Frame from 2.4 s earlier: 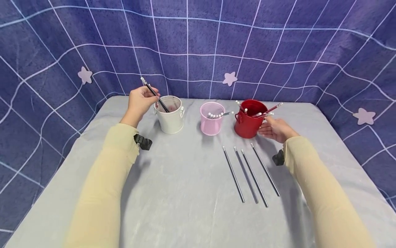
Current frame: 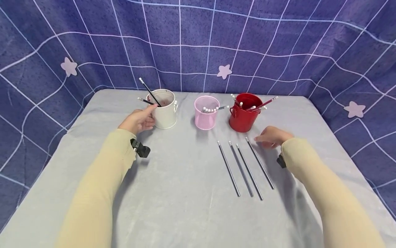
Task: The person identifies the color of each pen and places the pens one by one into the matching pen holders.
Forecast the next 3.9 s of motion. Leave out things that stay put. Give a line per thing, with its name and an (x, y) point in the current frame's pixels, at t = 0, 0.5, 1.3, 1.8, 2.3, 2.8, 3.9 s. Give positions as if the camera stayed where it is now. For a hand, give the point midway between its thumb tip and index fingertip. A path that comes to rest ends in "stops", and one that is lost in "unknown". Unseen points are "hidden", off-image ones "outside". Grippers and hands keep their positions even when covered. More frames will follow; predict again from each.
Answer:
dark pencil with white eraser: (260, 163) (260, 163) (262, 158) (263, 154) (264, 142) (257, 138) (195, 124)
right hand: (253, 142) (249, 153) unknown

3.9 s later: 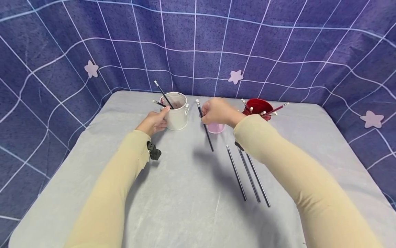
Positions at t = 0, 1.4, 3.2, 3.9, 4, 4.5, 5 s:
dark pencil with white eraser: (205, 126) (200, 79) (181, 105) stops
right hand: (203, 120) (200, 76) (203, 141) (251, 157) (253, 158) (249, 165) (249, 164)

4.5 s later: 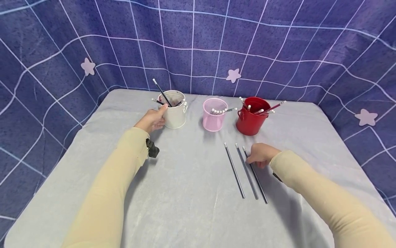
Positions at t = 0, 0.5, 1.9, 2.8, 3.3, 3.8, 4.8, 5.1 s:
dark pencil with white eraser: (256, 176) (255, 174) (260, 155) (246, 127) (242, 116) (235, 108) (205, 82) (196, 83)
right hand: (247, 163) (247, 162) (251, 144) (244, 122) (242, 116) (233, 108) (204, 82) (193, 83)

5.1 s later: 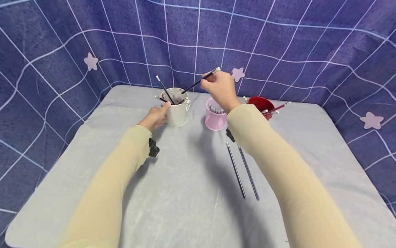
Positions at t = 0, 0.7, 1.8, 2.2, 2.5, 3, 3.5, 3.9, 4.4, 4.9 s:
dark pencil with white eraser: (200, 81) (192, 95) (183, 102) (180, 104) (177, 103) stops
right hand: (198, 81) (188, 95) (179, 103) (181, 105) (182, 110) (218, 146) (245, 158) (246, 167) (242, 168) (241, 167)

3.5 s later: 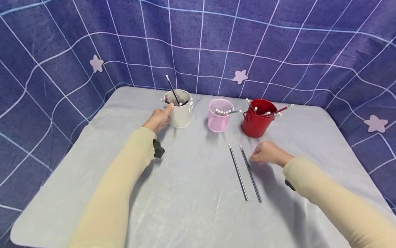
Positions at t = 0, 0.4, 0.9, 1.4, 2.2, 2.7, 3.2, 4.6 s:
dark pencil with white eraser: (251, 174) (251, 174) (251, 174) (250, 173) (256, 153) (257, 144) (253, 141) (223, 111)
right hand: (247, 160) (248, 168) (245, 169) (244, 169) (249, 151) (252, 142) (249, 139) (217, 112)

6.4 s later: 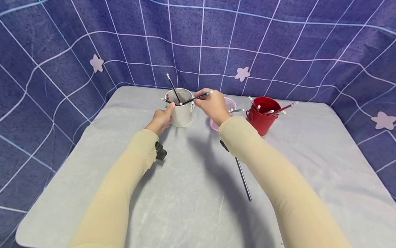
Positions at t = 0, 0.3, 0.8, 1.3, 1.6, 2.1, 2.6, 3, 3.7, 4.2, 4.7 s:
dark pencil with white eraser: (243, 177) (243, 177) (243, 177) (243, 177) (243, 177) (243, 177) (243, 177) (247, 171) (227, 172) (215, 142) (218, 100)
right hand: (191, 99) (187, 102) (190, 104) (199, 124) (210, 138) (232, 151) (245, 159) (236, 165) (215, 165) (207, 138) (211, 102)

